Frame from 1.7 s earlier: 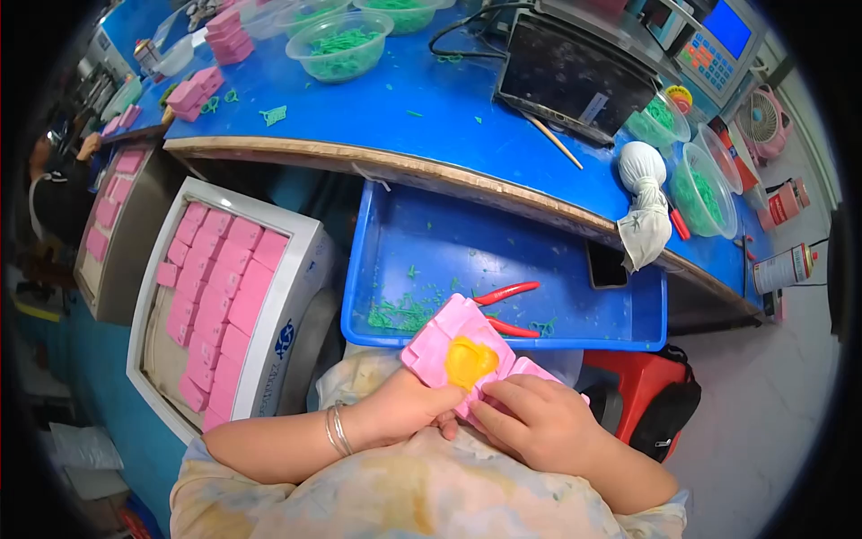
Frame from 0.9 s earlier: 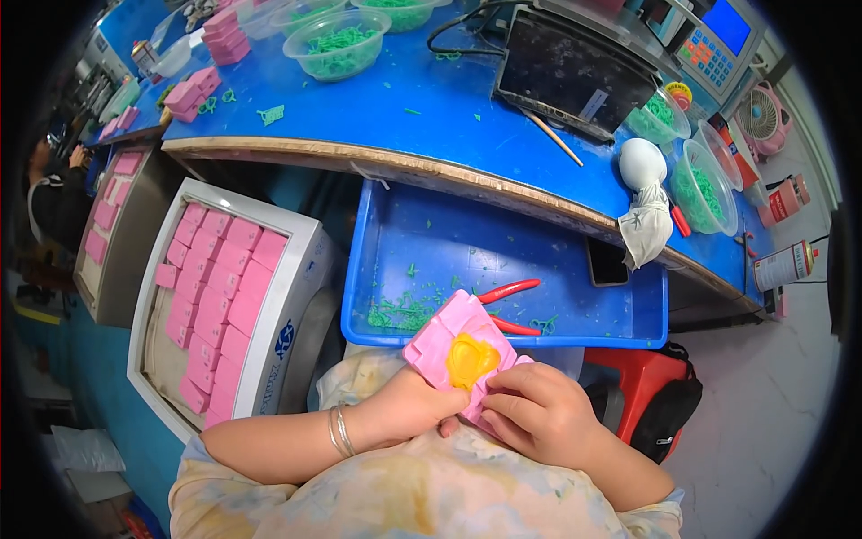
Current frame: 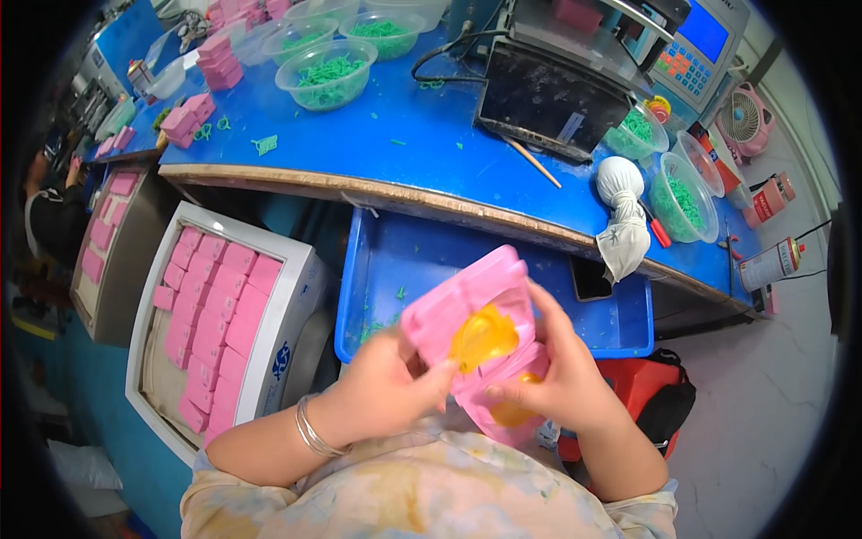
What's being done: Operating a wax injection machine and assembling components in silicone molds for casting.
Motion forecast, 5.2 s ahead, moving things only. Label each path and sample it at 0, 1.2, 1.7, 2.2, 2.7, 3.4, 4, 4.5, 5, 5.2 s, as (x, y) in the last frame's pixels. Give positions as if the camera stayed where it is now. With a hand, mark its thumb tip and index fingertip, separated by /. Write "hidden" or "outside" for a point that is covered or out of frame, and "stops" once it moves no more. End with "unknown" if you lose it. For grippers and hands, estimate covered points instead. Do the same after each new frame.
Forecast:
pink silicone mold with yellow insert: (482, 340) (516, 359) (514, 363) (513, 364) (510, 373) (461, 413) (474, 396) stops
left hand: (457, 367)/(467, 330) (490, 336)/(489, 325) (487, 334)/(485, 326) (480, 362)/(489, 327) (472, 369)/(485, 328) (426, 358)/(468, 350) (411, 388)/(459, 369) (447, 401)/(449, 367) (462, 409)/(462, 375) (459, 408)/(461, 367)
right hand: (489, 388)/(517, 296) (515, 356)/(512, 319) (511, 363)/(511, 320) unknown

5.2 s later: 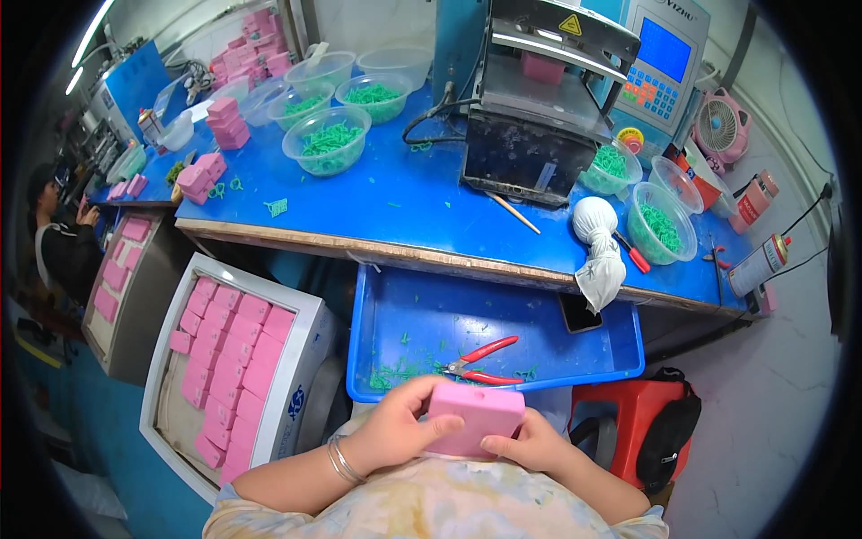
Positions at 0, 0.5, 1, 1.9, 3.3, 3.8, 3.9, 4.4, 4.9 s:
pink silicone mold with yellow insert: (475, 419) (465, 333) (374, 258) (349, 312) (456, 405) (469, 431) (467, 419) (459, 247) (457, 232)
clear plastic plate: (537, 113) (537, 113) (540, 133) (434, 373) (467, 369) (484, 407) (484, 399) (462, 297) (475, 269)
left hand: (461, 436)/(461, 399) (467, 392)/(458, 267) (341, 269)/(404, 233) (367, 344)/(328, 274) (445, 443)/(477, 414) (455, 452)/(490, 457) (455, 444)/(492, 438) (465, 300)/(471, 223) (463, 284)/(459, 217)
right hand: (480, 443)/(471, 419) (474, 376)/(461, 341) (587, 145)/(547, 159) (493, 423)/(468, 384) (469, 459)/(446, 448) (481, 466)/(461, 453) (484, 461)/(462, 447) (490, 338)/(461, 304) (634, 259)/(619, 243)

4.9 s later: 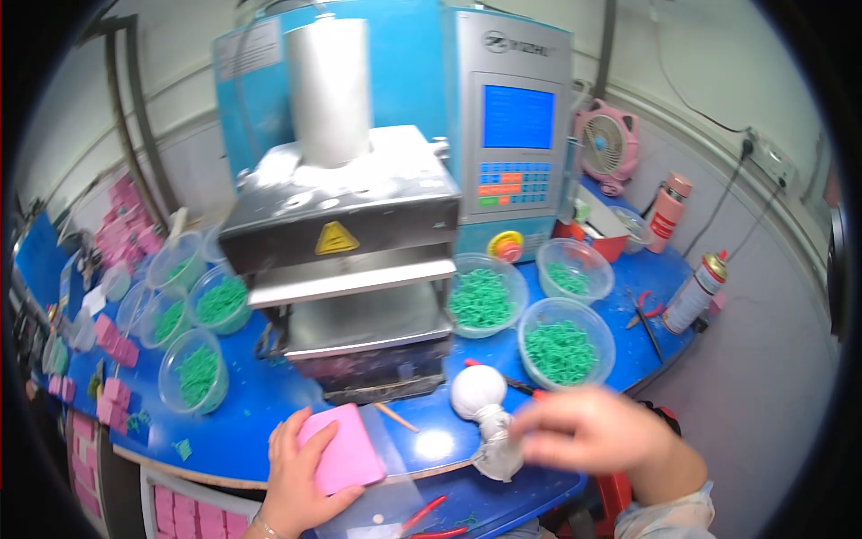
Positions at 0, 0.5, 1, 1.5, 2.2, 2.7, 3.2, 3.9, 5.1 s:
clear plastic plate: (366, 488) (371, 481) (370, 480) (370, 487) (376, 474) stops
left hand: (365, 493)/(335, 434) (346, 482)/(321, 428) (343, 479)/(323, 427) (361, 504)/(321, 432) (359, 501)/(325, 431) (365, 504)/(324, 430) stops
right hand: (526, 450)/(509, 423) (518, 260)/(520, 242) (509, 255)/(511, 243) outside (391, 523)/(363, 517) (392, 522)/(360, 517) (394, 521)/(366, 524) unknown

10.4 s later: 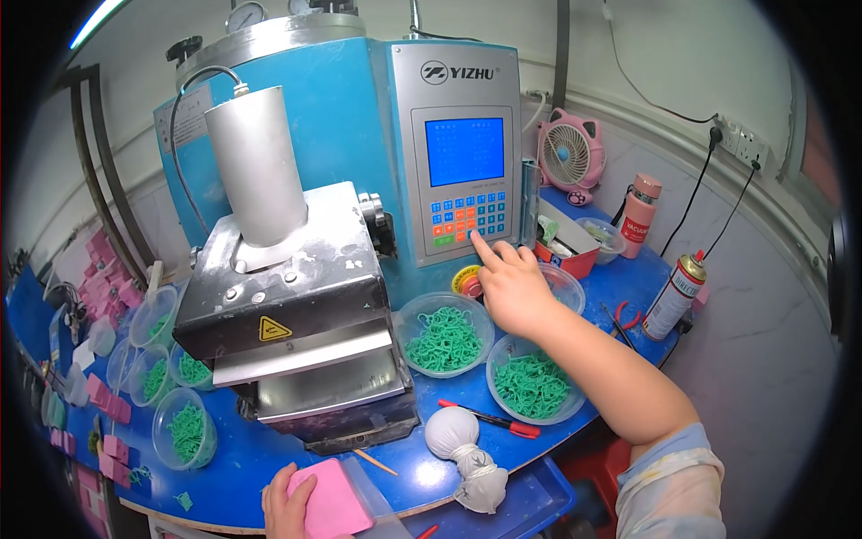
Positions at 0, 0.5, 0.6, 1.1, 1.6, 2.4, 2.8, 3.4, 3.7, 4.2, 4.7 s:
pink silicone mold with yellow insert: (330, 500) (328, 501) (326, 501) (327, 502) (335, 521) outside outside outside (350, 468) (309, 348) hidden
clear plastic plate: (370, 515) (368, 521) (366, 522) (365, 525) (374, 529) outside outside outside (376, 528) (328, 422) (330, 405)
left hand: (357, 538)/(310, 479) (352, 536)/(310, 479) (351, 537)/(308, 479) (350, 538)/(310, 478) outside/(317, 496) outside outside outside/(378, 534) outside/(336, 454) (348, 510)/(310, 450) (338, 437)/(313, 414)
right hand: (489, 291)/(491, 280) (461, 259)/(463, 246) (457, 254)/(459, 242) outside outside outside outside outside outside (392, 406)/(366, 410) (385, 412)/(367, 428)

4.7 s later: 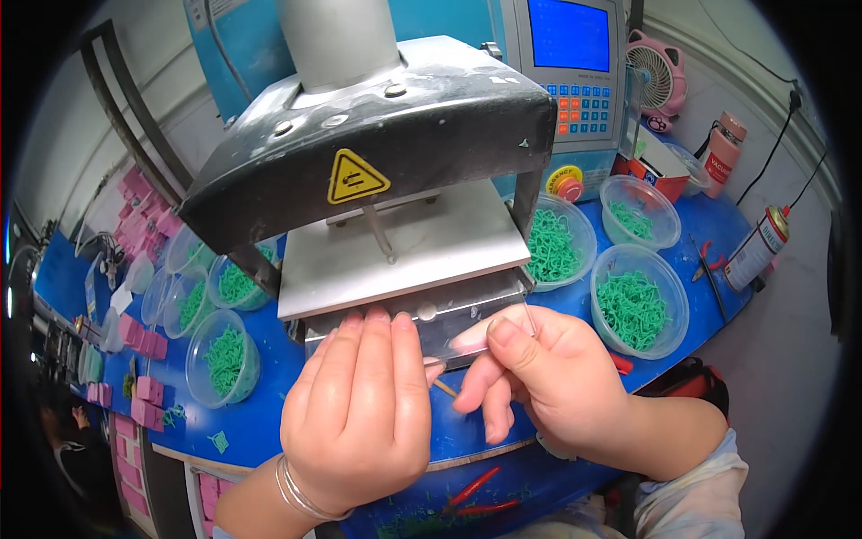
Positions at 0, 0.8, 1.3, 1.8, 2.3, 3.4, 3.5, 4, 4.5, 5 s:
clear plastic plate: (420, 315) (426, 298) (413, 275) (413, 275) (413, 275) hidden hidden hidden hidden hidden
wooden stick tool: (446, 388) (446, 388) (438, 387) (392, 384) (444, 377) (459, 378) stops
small pink silicone mold: (282, 505) (282, 505) (282, 505) (282, 505) (282, 505) (282, 505) (282, 505) (290, 485) outside outside
left hand: (429, 360)/(396, 328) (420, 334)/(399, 309) (347, 471)/(338, 444) (319, 526)/(300, 510) (411, 423)/(372, 375) outside/(374, 531) (325, 528)/(313, 520) (300, 487)/(275, 480) outside/(320, 526) outside/(427, 529)
right hand: (495, 325)/(463, 347) (478, 308)/(460, 334) (449, 391)/(457, 383) (427, 415)/(419, 396) (480, 401)/(464, 379) (562, 456)/(555, 452) (560, 459)/(554, 453) (516, 538)/(510, 529) outside outside

